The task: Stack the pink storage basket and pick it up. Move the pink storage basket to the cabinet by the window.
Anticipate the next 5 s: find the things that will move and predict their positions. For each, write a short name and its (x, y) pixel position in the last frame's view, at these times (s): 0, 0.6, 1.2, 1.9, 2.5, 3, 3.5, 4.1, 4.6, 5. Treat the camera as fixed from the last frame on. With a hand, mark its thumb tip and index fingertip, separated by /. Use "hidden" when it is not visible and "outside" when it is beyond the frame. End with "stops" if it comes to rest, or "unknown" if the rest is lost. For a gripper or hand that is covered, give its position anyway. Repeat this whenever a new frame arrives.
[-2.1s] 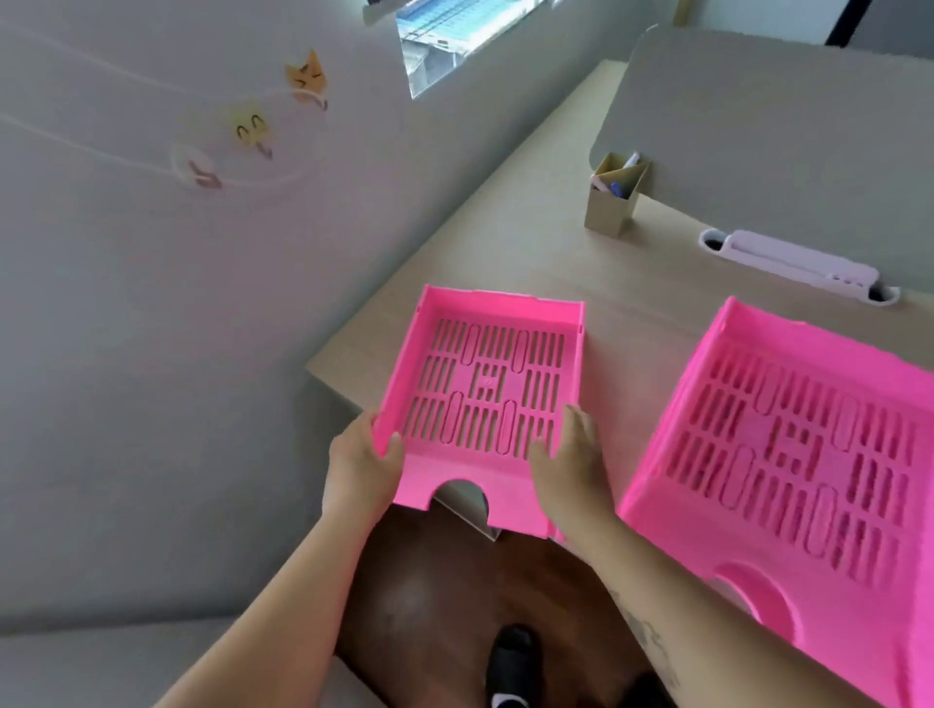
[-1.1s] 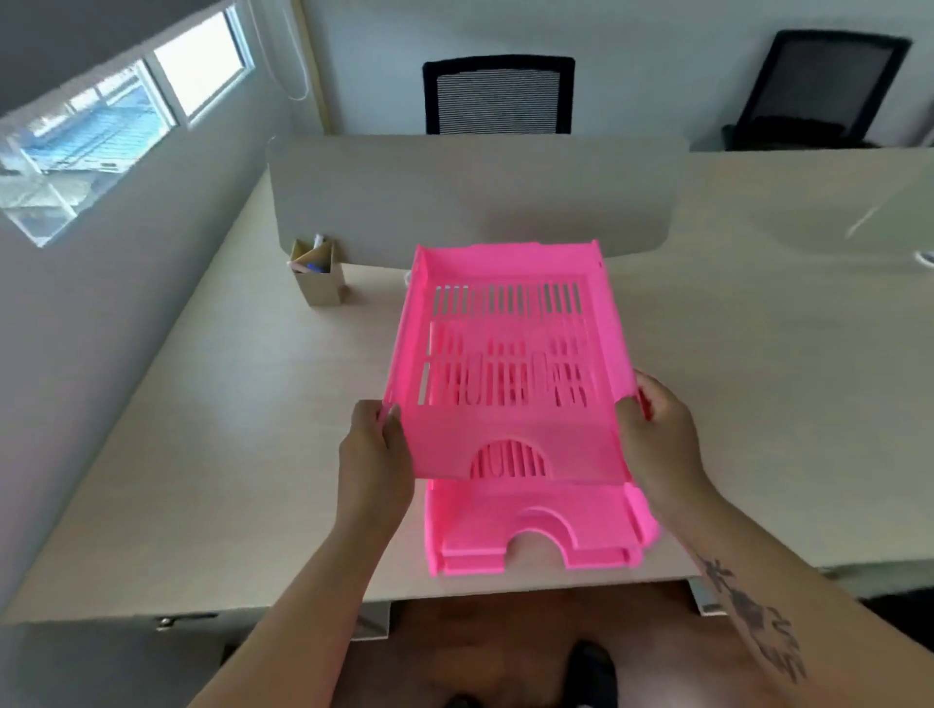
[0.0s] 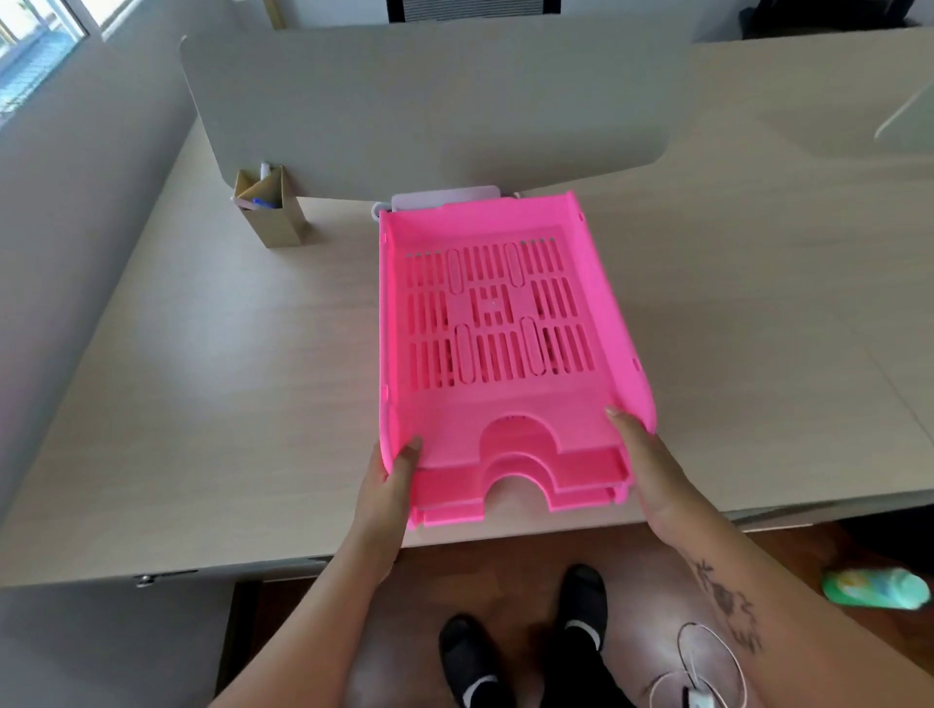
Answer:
pink plastic storage tray: (514, 470) (445, 384) outside hidden hidden hidden hidden hidden hidden hidden
pink plastic storage tray: (514, 438) (416, 359) outside hidden hidden hidden hidden hidden hidden hidden
pink plastic storage tray: (499, 333) (382, 237) outside hidden hidden hidden hidden hidden hidden hidden
left hand: (425, 435)/(418, 430) (277, 367)/(319, 374) unknown
right hand: (602, 412)/(586, 410) (517, 282)/(491, 291) outside unknown

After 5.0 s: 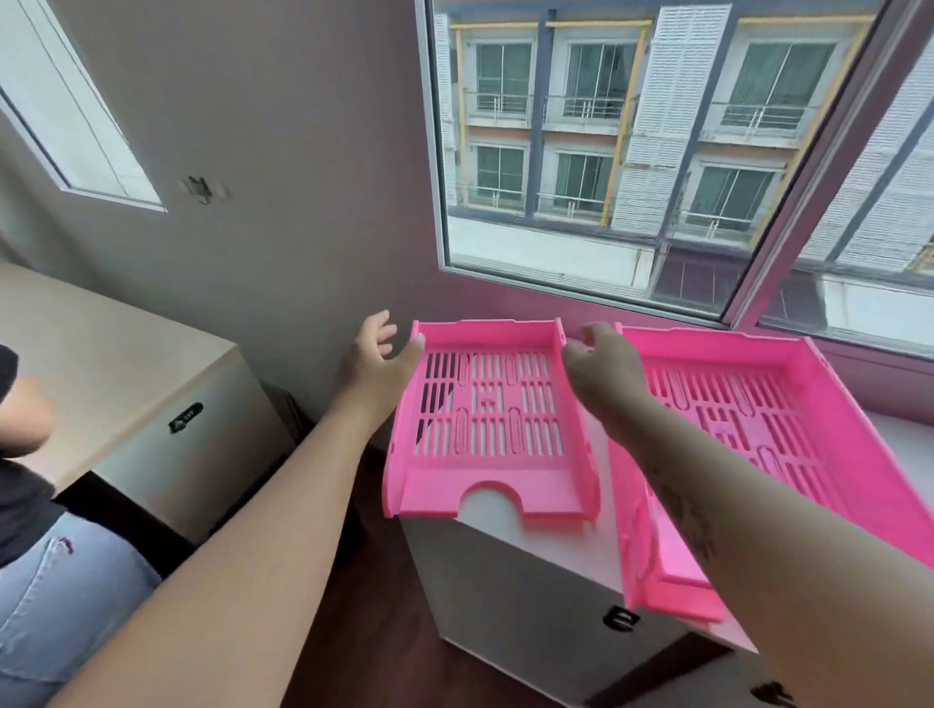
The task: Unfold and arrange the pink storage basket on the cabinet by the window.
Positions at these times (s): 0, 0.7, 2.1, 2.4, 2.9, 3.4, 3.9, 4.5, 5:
pink plastic storage tray: (686, 591) (686, 591) (686, 591) (686, 591) (686, 591) (652, 458) (688, 456) (726, 448) (726, 448)
pink plastic storage tray: (737, 453) (737, 453) outside outside outside outside outside outside outside
left hand: (423, 334)/(389, 315) (659, 386)/(616, 359) outside (926, 517)/outside (803, 473)/(765, 447) (800, 494)/(757, 446) (821, 463)/(759, 432) (841, 487)/(810, 432) (854, 447)/(811, 395)
right hand: (574, 343)/(579, 326) (908, 432)/(903, 414) outside outside outside outside (913, 512)/(917, 477) outside outside

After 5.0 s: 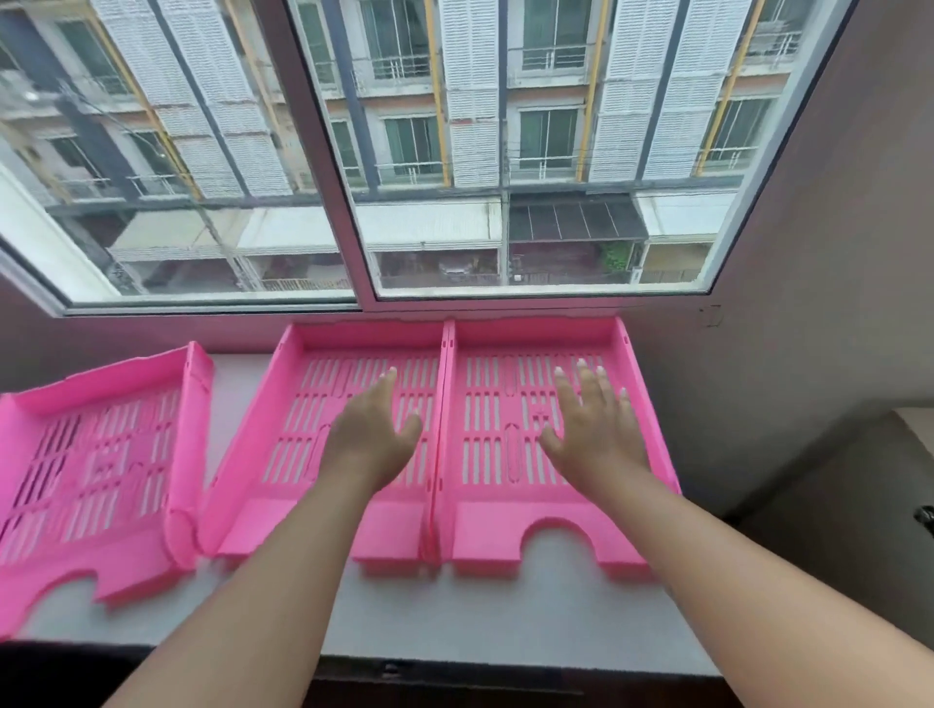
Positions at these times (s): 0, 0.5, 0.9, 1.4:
pink plastic storage tray: (95, 482) (21, 497) (64, 450) (86, 441)
left hand: (414, 412)/(388, 369) (202, 460)/(153, 428) (256, 450)/(226, 422) (253, 459)/(236, 420)
right hand: (546, 423)/(562, 367) (399, 449)/(416, 395) (409, 461)/(418, 396) (402, 440)/(426, 396)

